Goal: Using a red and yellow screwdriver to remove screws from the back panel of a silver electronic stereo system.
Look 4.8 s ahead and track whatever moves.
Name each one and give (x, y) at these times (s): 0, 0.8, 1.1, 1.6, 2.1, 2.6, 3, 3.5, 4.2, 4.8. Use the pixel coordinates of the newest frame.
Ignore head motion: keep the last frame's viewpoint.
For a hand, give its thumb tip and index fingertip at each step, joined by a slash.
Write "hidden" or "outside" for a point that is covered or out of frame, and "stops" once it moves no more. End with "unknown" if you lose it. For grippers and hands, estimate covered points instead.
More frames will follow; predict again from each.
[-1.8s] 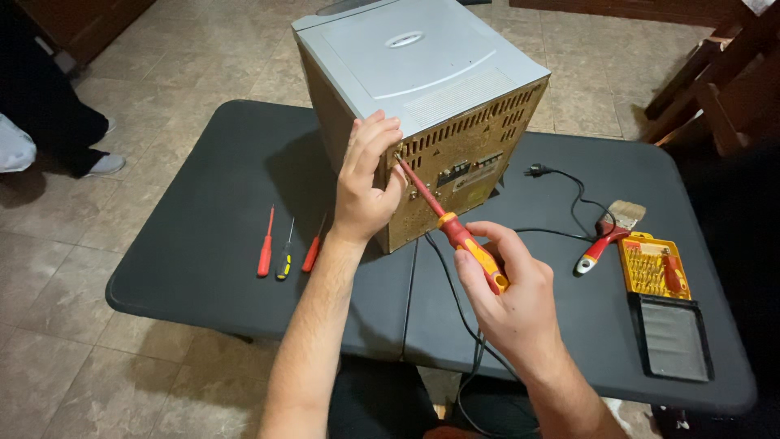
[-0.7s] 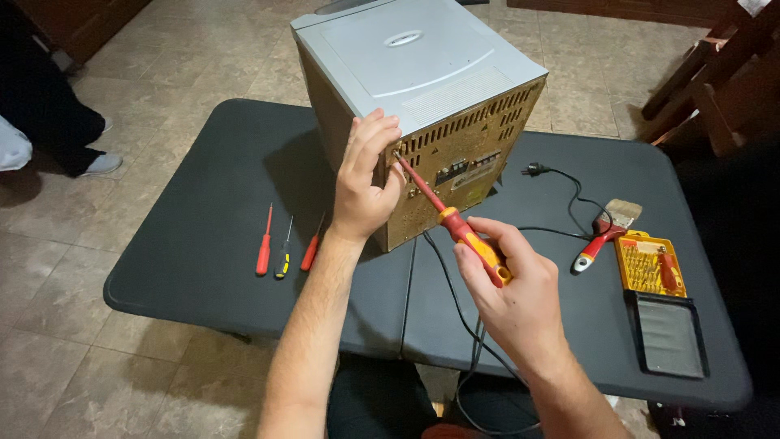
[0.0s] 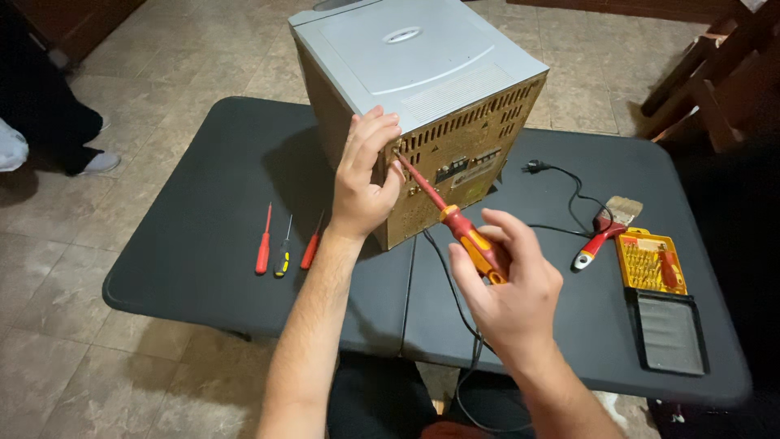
right hand: (457, 247)/(487, 217) (467, 247)/(468, 223) (464, 242)/(464, 226) (470, 243)/(478, 236) (474, 246)/(481, 233) (474, 249)/(490, 236) (477, 257)/(495, 235) (475, 255)/(499, 234) (483, 256)/(495, 239) (481, 267)/(511, 227)

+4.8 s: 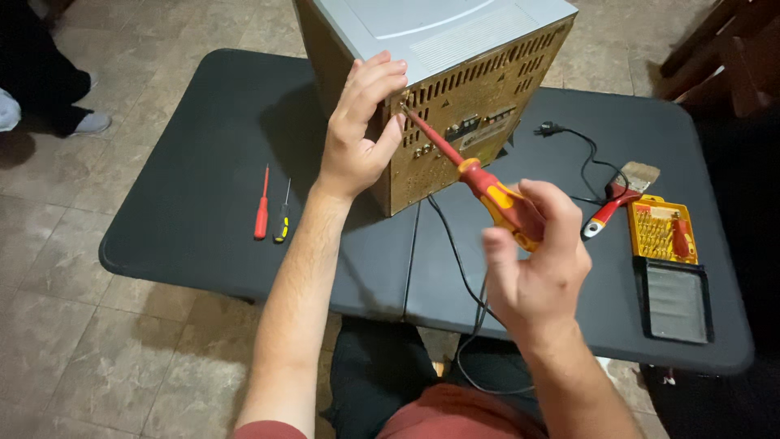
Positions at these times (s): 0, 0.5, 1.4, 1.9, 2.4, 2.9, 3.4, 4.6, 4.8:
red and yellow screwdriver: (475, 176) (474, 178) (475, 178) (477, 177) (481, 175) (479, 178) (505, 184) stops
left hand: (397, 112)/(406, 85) (396, 113)/(405, 86) (401, 106)/(408, 97) (402, 106)/(404, 100) (401, 103)/(405, 99) (402, 104)/(406, 97) (400, 101)/(405, 109) (432, 212)/(435, 204) (409, 233)/(432, 228)
right hand: (494, 233)/(528, 189) (496, 214)/(501, 205) (492, 213)/(512, 201) (492, 210)/(507, 204) (499, 207)/(524, 196) (497, 208)/(504, 208) (524, 213)/(539, 213) stops

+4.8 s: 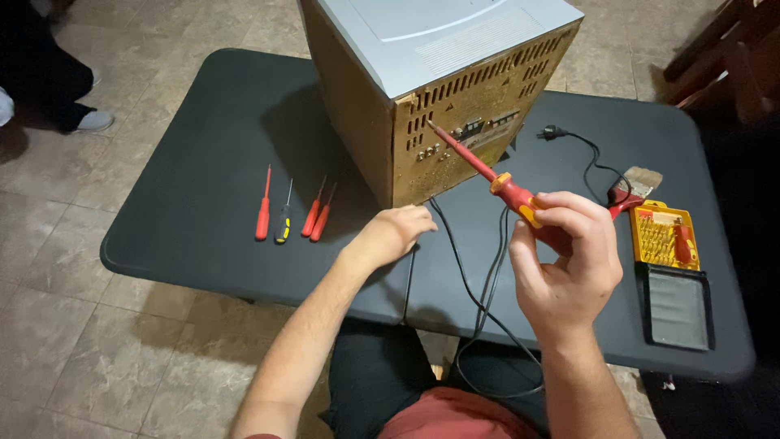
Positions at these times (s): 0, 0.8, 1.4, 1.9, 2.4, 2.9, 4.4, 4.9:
red and yellow screwdriver: (507, 190) (544, 175) (632, 131) (625, 113) (628, 108) (630, 108) (633, 107) (646, 93)
left hand: (411, 235)/(433, 231) (521, 194)/(531, 168) (584, 92)/(598, 79) (591, 73)/(594, 73) (594, 68)/(599, 67) (599, 70)/(600, 70) (600, 69)/(601, 71) (600, 61)/(602, 61)
right hand: (526, 217)/(540, 215) (562, 203)/(566, 200) (637, 162)/(659, 144) (634, 141)/(646, 126) (640, 137)/(650, 123) (648, 133)/(655, 123) (653, 132)/(658, 122) (679, 107)/(667, 103)

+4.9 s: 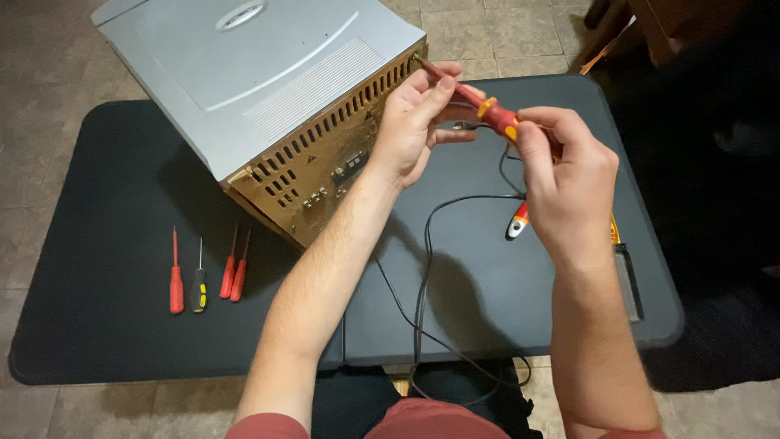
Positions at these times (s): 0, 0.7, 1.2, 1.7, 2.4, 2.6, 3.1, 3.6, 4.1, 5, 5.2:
left hand: (452, 79)/(460, 73) (453, 73)/(467, 72) (452, 73)/(471, 67) (450, 73)/(468, 67) (446, 76)/(466, 65) (446, 78)/(461, 71) (461, 88)/(464, 74) (469, 89)/(471, 76) (462, 87)/(465, 60) (457, 85)/(467, 76) (454, 88)/(466, 75)
right hand: (526, 124)/(516, 120) (543, 125)/(528, 133) (523, 145)/(530, 121) (521, 144)/(525, 128) (539, 137)/(537, 127) (522, 147)/(546, 118) (544, 132)/(557, 114) (557, 125)/(543, 125) (542, 135)/(555, 118) (522, 147)/(551, 120) (539, 139)/(544, 125)

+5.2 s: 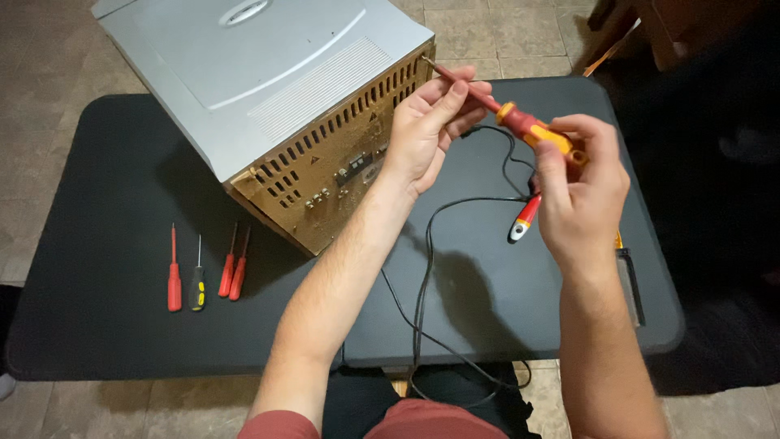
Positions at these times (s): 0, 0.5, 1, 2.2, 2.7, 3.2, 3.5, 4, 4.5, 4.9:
red and yellow screwdriver: (511, 117) (513, 118) (517, 115) (550, 125) stops
left hand: (462, 87)/(475, 74) (466, 84)/(477, 75) (423, 55)/(455, 44) (425, 58)/(447, 49) (423, 60)/(447, 49) (426, 62)/(444, 55) (428, 54)/(444, 60) (426, 56)/(442, 57) stops
right hand: (548, 142)/(554, 127) (557, 134)/(563, 121) (539, 136)/(560, 123) (575, 144)/(599, 134) stops

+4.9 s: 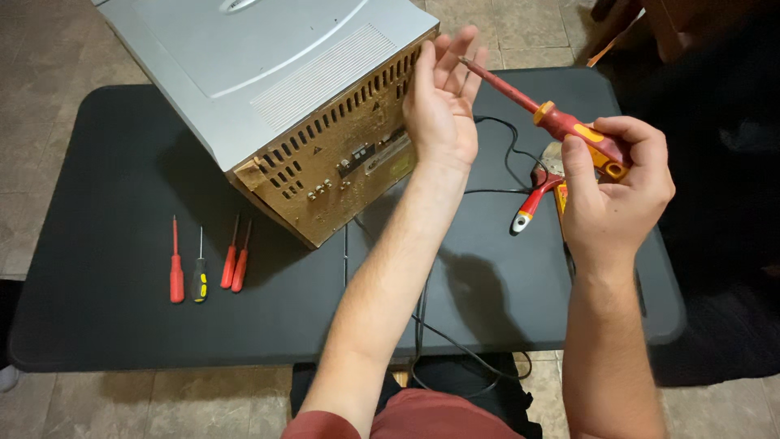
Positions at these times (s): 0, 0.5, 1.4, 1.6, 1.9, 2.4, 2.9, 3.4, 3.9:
red and yellow screwdriver: (550, 117) (554, 119) (525, 155) (517, 160) (498, 167) (470, 173) (467, 175) (463, 179) (469, 172)
left hand: (428, 45)/(445, 42) (430, 51)/(454, 47) (413, 215)/(409, 211) (419, 209)/(415, 202) (444, 159)/(457, 151) (447, 144)/(451, 141) stops
right hand: (575, 135)/(599, 125) (580, 137)/(604, 126) (547, 169)/(570, 160) (541, 175)/(559, 167) (515, 179)/(529, 170) (487, 189)/(492, 178) (487, 189)/(482, 184) (486, 191)/(473, 188) (477, 198)/(487, 174)

